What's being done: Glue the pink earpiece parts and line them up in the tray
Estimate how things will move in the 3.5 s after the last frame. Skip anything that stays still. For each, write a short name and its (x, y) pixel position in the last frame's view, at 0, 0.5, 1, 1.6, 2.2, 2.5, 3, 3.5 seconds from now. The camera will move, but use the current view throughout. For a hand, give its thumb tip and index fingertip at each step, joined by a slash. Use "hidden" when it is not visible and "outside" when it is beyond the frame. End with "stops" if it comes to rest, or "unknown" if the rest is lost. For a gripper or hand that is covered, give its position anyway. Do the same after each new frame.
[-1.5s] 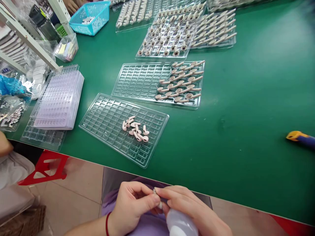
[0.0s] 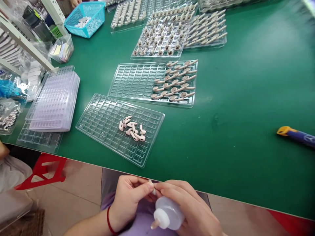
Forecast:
translucent glue bottle: (169, 213) (192, 222) (193, 225) (183, 230) (165, 214) (165, 213) (163, 212) (232, 210)
pink earpiece part: (152, 187) (150, 193) (152, 197) (154, 193) (152, 187) (152, 186) (152, 184) (156, 190)
left hand: (157, 185)/(159, 192) (152, 196)/(153, 194) (148, 196)/(153, 197) (154, 197)/(159, 199) (153, 187)/(157, 194) (153, 186)/(158, 195) (152, 186)/(157, 194) (159, 194)/(158, 192)
right hand: (155, 203)/(159, 193) (169, 201)/(170, 200) (170, 202)/(171, 202) (165, 202)/(167, 205) (166, 198)/(156, 196) (162, 197)/(156, 195) (163, 198)/(156, 195) (192, 190)/(210, 186)

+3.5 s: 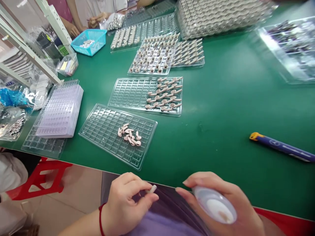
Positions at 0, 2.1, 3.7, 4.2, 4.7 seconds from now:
translucent glue bottle: (215, 205) (215, 174) hidden hidden (166, 211)
pink earpiece part: hidden (122, 127) (136, 173) (136, 174) (144, 189)
left hand: (155, 193)/(154, 192) (123, 127)/(120, 130) (131, 177)/(135, 174) (131, 176)/(136, 173) (145, 191)/(145, 193)
right hand: (184, 190)/(196, 184) (196, 174)/(204, 163) unknown

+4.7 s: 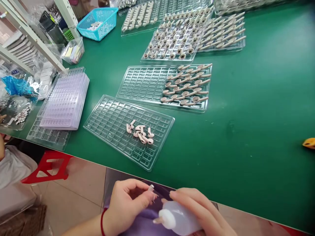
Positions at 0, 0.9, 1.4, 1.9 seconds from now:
translucent glue bottle: (179, 218) (170, 211) (171, 210) (174, 217)
left hand: (154, 192)/(153, 194) (158, 187)/(156, 196) (159, 186)/(157, 195) (158, 192)/(156, 194)
right hand: (180, 204)/(169, 199) (174, 196)/(163, 195) (178, 197)/(164, 194) (175, 199)/(168, 199)

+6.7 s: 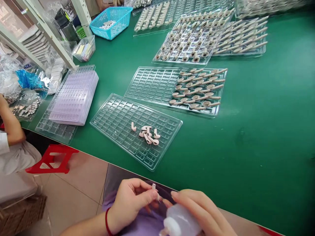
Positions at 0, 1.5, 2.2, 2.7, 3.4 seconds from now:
translucent glue bottle: (181, 222) (214, 218) (256, 204) (258, 203) (261, 206)
pink earpiece part: (155, 190) (156, 188) (165, 181) (162, 92) (168, 96)
left hand: (160, 193)/(156, 197) (161, 196)/(159, 193) (173, 189)/(168, 185) (157, 92)/(161, 94) (144, 106)/(139, 109)
right hand: (178, 206)/(171, 195) (188, 201)/(198, 194) (220, 188)/(237, 184) (225, 184)/(240, 182) (222, 185)/(241, 182)

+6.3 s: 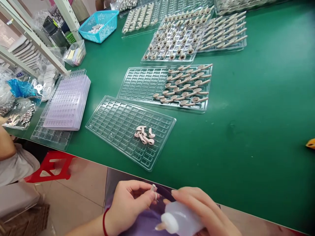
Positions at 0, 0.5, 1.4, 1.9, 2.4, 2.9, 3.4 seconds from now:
translucent glue bottle: (182, 219) (170, 212) (167, 211) (223, 214) (241, 202) (245, 194) (256, 198)
pink earpiece part: (155, 191) (156, 190) (156, 189) (155, 190) (158, 144) (155, 88) (160, 87)
left hand: (157, 193)/(158, 193) (159, 190)/(158, 197) (162, 187)/(160, 197) (160, 196)/(157, 193) (153, 148)/(158, 150) (153, 86)/(155, 90) (149, 99)/(148, 102)
right hand: (184, 205)/(171, 195) (182, 198)/(167, 196) (176, 197)/(162, 194) (191, 200)/(198, 192) (205, 187)/(217, 182) (211, 177)/(225, 175) (216, 180)/(229, 177)

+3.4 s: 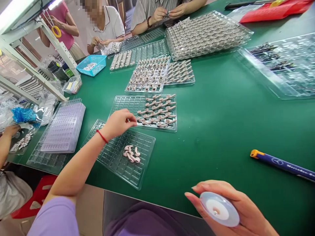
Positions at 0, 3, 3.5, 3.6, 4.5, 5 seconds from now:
translucent glue bottle: (220, 209) hidden (161, 235) (160, 234) outside (209, 211)
pink earpiece part: hidden (147, 210) (147, 210) (146, 210) (146, 209) (145, 191)
left hand: (135, 124)/(135, 126) (148, 213)/(149, 214) (150, 208)/(151, 218) (151, 208)/(151, 217) (151, 214)/(149, 216) (147, 193)/(146, 190)

